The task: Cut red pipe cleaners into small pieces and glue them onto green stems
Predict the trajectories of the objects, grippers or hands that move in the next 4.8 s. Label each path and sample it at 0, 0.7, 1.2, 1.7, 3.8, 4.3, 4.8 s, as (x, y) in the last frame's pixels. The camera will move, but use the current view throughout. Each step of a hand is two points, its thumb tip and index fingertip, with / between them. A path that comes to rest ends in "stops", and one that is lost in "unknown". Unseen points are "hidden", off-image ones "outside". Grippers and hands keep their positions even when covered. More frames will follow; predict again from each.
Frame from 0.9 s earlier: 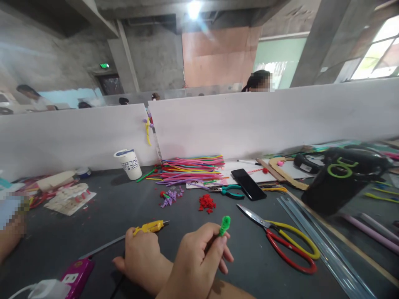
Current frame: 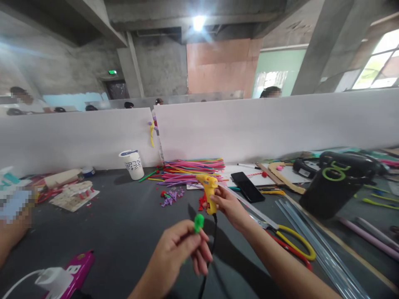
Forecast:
yellow hot glue gun: (209, 186) (254, 181) (227, 199) (220, 207) hidden (184, 228) (184, 228)
green pipe cleaner stem: (198, 224) (198, 213) (189, 211) (202, 223) hidden (174, 212) (174, 212)
smartphone with lit screen: (12, 205) (12, 205) (12, 205) (12, 205) (12, 205) (64, 200) (129, 190)
left hand: (200, 232)/(205, 242) (208, 217)/(211, 230) (201, 216)/(202, 219) (217, 234)/(215, 225) unknown
right hand: (210, 195)/(208, 187) (247, 188)/(241, 187) (218, 205)/(216, 205) (213, 210)/(210, 211) (89, 187)/(92, 188) (78, 181)/(81, 181) (152, 161)/(154, 172)

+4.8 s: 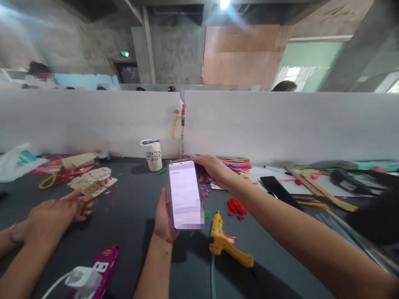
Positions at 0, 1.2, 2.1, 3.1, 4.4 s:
smartphone with lit screen: (185, 194) (214, 206) (210, 206) (203, 208) (202, 208)
left hand: (165, 190)/(173, 185) (196, 198)/(217, 195) (194, 199)/(212, 195) (188, 198)/(209, 196) (188, 198)/(208, 196)
right hand: (190, 156)/(193, 169) (220, 200)/(214, 190) (218, 213)/(211, 187) (222, 217)/(213, 209) (225, 215)/(214, 209)

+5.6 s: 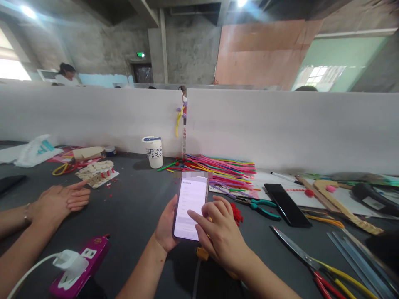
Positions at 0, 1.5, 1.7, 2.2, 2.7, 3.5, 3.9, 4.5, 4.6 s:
left hand: (180, 197)/(199, 195) (180, 197)/(199, 198) (180, 197)/(197, 196) (179, 197)/(199, 196) (175, 195)/(194, 195) (175, 196)/(195, 194) (183, 196)/(204, 197) (187, 209)/(193, 188) (187, 209)/(192, 189)
right hand: (197, 226)/(188, 214) (211, 213)/(202, 205) (208, 213)/(198, 202) (206, 221)/(195, 211) (208, 220)/(196, 211) (203, 218)/(195, 201) (210, 200)/(204, 190) (212, 197)/(208, 188) (210, 199)/(206, 187)

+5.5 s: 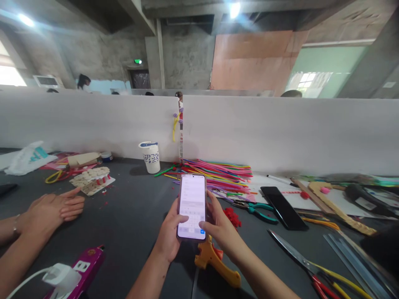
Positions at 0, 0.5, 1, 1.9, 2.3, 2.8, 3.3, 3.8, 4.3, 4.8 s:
smartphone with lit screen: (192, 207) (195, 207) (195, 206) (203, 214) (203, 215) (205, 216) (202, 214) (193, 208) (189, 206) (161, 199)
left hand: (189, 217)/(188, 194) (188, 222)/(188, 194) (188, 219)/(188, 194) (192, 214)/(195, 198) (191, 214)/(196, 199) (193, 215)/(197, 200) (190, 213)/(194, 199) (184, 211)/(186, 195) (180, 209)/(182, 194) (151, 196)/(157, 189)
right hand: (202, 226)/(203, 189) (203, 224)/(207, 187) (200, 216)/(206, 189) (213, 200)/(214, 186) (211, 210)/(213, 189) (210, 206)/(215, 189) (210, 203)/(212, 191) (199, 220)/(201, 193) (199, 221)/(199, 196) (199, 218)/(197, 199)

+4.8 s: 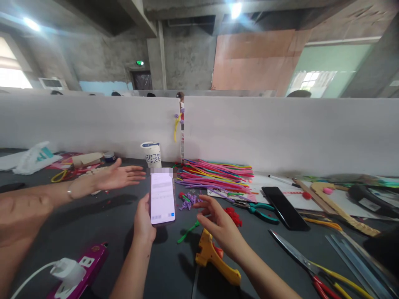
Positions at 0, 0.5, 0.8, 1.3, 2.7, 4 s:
yellow hot glue gun: (206, 248) (206, 248) (210, 249) (239, 234) (259, 252) (279, 240)
green pipe cleaner stem: (188, 232) (188, 232) (188, 232) (207, 222) (238, 273) (244, 259)
smartphone with lit screen: (163, 198) (150, 194) (88, 165) hidden hidden hidden
left hand: (154, 195)/(159, 189) (133, 198)/(144, 190) (166, 204)/(169, 204) (207, 228)/(205, 231) (240, 249)/(243, 263) (246, 263)/(242, 273)
right hand: (200, 217)/(198, 199) (214, 217)/(210, 203) (223, 260)/(219, 246) (242, 259)/(239, 241) (244, 258)/(243, 250) (252, 254)/(251, 247)

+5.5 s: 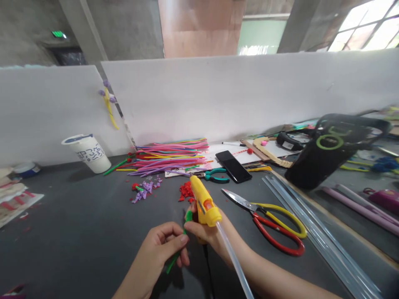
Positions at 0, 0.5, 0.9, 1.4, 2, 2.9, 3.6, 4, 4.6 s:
yellow hot glue gun: (204, 203) (210, 204) (214, 195) (214, 194) (199, 202) (210, 206) (218, 203) (221, 219) (221, 226)
green pipe cleaner stem: (185, 233) (189, 227) (189, 226) (190, 224) (184, 224) (182, 224) (177, 220) (165, 214) (164, 214)
left hand: (188, 234)/(186, 245) (192, 231)/(187, 241) (186, 237)/(182, 231) (185, 239)/(182, 233) (186, 229)/(190, 232) (181, 226)/(184, 243) (178, 224)/(182, 227) (165, 219)/(167, 220) (164, 219)/(166, 226)
right hand: (187, 227)/(192, 212) (189, 223)/(196, 210) (191, 216)/(200, 204) (192, 215)/(201, 204) (186, 224)/(189, 217) (198, 221)/(199, 224) (202, 217)/(200, 223) (210, 240)/(201, 232) (202, 241)/(202, 234)

